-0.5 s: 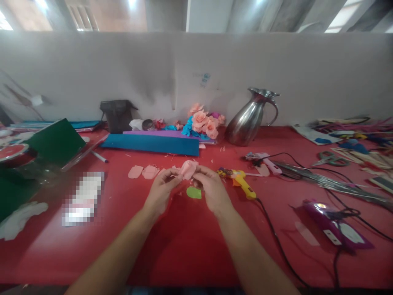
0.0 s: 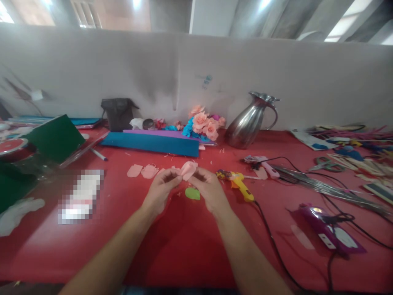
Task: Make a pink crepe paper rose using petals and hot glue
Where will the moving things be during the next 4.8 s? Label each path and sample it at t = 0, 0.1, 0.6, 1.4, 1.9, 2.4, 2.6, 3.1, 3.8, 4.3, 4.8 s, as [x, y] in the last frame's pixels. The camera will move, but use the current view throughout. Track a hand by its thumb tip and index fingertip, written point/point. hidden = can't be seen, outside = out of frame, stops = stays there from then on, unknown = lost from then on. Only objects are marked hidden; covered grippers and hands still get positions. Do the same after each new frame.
right hand: [185, 175]/[184, 175] [185, 175]/[184, 174] [190, 174]/[189, 168] [184, 175]/[185, 176] [187, 174]/[188, 177] [185, 174]/[186, 176] [185, 174]/[187, 178] [184, 178]/[183, 174] [183, 184]/[182, 181] [182, 179]/[183, 181] [182, 179]/[181, 181]

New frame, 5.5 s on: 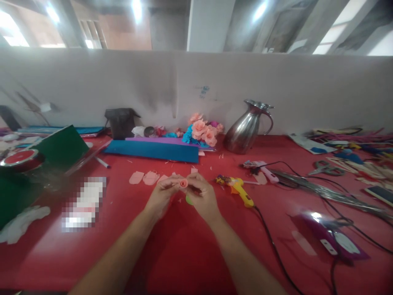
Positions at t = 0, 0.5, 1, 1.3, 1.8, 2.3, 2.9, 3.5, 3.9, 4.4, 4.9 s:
pink crepe paper rose bud on stem: [183, 184] [184, 174] [176, 178] [175, 178] [172, 177] [172, 170] [183, 176] [147, 160] [148, 165] [163, 175] [163, 173]
left hand: [184, 184]/[185, 182] [180, 181]/[182, 177] [180, 183]/[180, 182] [181, 186]/[181, 183] [180, 184]/[180, 183] [178, 182]/[179, 182] [185, 188]/[188, 188] [157, 169]/[155, 175] [155, 175]/[154, 174] [161, 182]/[158, 187] [159, 182]/[157, 185]
right hand: [181, 185]/[177, 182] [183, 182]/[182, 185] [180, 184]/[177, 187] [180, 185]/[177, 187] [179, 186]/[173, 185] [177, 187]/[174, 190] [180, 182]/[181, 185] [184, 179]/[180, 181] [179, 192]/[175, 189] [184, 189]/[180, 191] [183, 188]/[178, 182]

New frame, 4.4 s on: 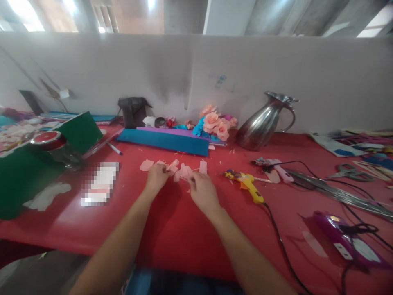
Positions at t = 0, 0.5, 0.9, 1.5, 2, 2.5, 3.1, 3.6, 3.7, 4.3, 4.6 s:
pink crepe paper rose bud on stem: [173, 165] [173, 163] [171, 162] [168, 155] [178, 162] [190, 179] [190, 184] stops
yellow hot glue gun: [248, 184] [248, 184] [248, 184] [248, 184] [248, 184] [247, 181] [225, 202] [219, 203] [218, 203] [218, 200] [219, 200]
pink crepe paper petal: hidden hidden hidden [186, 173] [190, 174] [192, 196] [187, 202] stops
left hand: [171, 172]/[168, 176] [169, 171]/[166, 174] [167, 171]/[166, 172] [173, 164]/[171, 166] [188, 175]/[186, 176] [190, 195]/[188, 195] [185, 200]/[186, 194] [185, 201]/[185, 195] [184, 201]/[185, 196] stops
right hand: [193, 180]/[189, 181] [193, 179]/[187, 173] [180, 179]/[175, 177] [184, 173]/[182, 167] [197, 175]/[196, 170] [247, 191]/[248, 190] [221, 215]/[218, 200] [216, 211]/[212, 200] [215, 211]/[210, 200] stops

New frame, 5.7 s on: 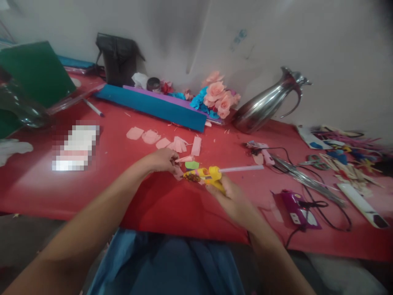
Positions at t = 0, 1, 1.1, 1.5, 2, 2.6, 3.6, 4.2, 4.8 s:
pink crepe paper rose bud on stem: [185, 159] [186, 153] [189, 154] [191, 152] [187, 136] [190, 132] [199, 138] [195, 138] [193, 137]
yellow hot glue gun: [211, 175] [227, 161] [232, 163] stops
pink crepe paper petal: [178, 175] [183, 166] [188, 166] [189, 166] [189, 160] [203, 138] [204, 140] [197, 141] hidden
left hand: [179, 175]/[176, 168] [183, 165]/[180, 161] [187, 165]/[185, 157] [186, 163]/[187, 152] [187, 150]/[185, 147] [190, 143]/[191, 150] [194, 148]/[197, 148] stops
right hand: [208, 183]/[206, 176] [222, 160]/[222, 161] [203, 162]/[201, 159] [188, 157]/[183, 157] [192, 151]/[190, 155] [208, 134]/[204, 138] [206, 134]/[201, 139] [207, 140]/[203, 137] [196, 143]/[193, 139]

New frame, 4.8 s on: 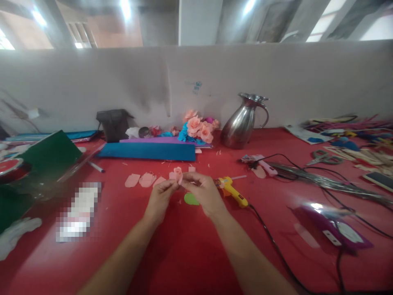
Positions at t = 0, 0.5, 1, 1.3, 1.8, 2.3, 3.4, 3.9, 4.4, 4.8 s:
pink crepe paper rose bud on stem: [177, 174] [178, 174] [181, 175] [181, 176] [183, 177] [184, 178] [179, 173] [179, 177] [176, 174] [178, 171]
right hand: [180, 180]/[178, 177] [179, 181]/[178, 177] [178, 184]/[178, 182] [177, 184]/[177, 184] [177, 185]/[177, 182] [177, 186]/[176, 185] [178, 183]/[178, 182] [178, 184]/[176, 181] [176, 190]/[177, 177] [179, 182]/[179, 179]

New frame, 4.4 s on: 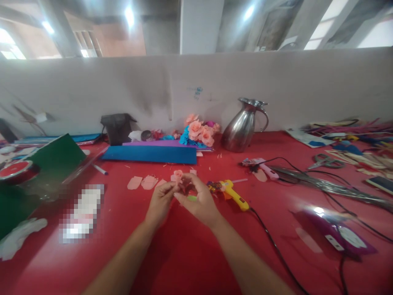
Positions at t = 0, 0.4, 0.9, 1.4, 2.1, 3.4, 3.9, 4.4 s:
pink crepe paper rose bud on stem: [178, 176] [180, 174] [187, 175] [183, 182] [174, 179] [141, 168] [147, 171] [147, 170]
left hand: [181, 186]/[185, 186] [180, 186]/[184, 189] [182, 189]/[187, 195] [179, 189]/[185, 185] [177, 184]/[179, 183] [146, 169]/[148, 175] [155, 172]/[155, 176] [156, 172]/[156, 175]
right hand: [178, 192]/[179, 179] [181, 185]/[181, 181] [182, 185]/[182, 186] [179, 186]/[179, 186] [179, 186]/[179, 178] [159, 185]/[160, 187] [164, 187]/[159, 189] [164, 186]/[160, 186]

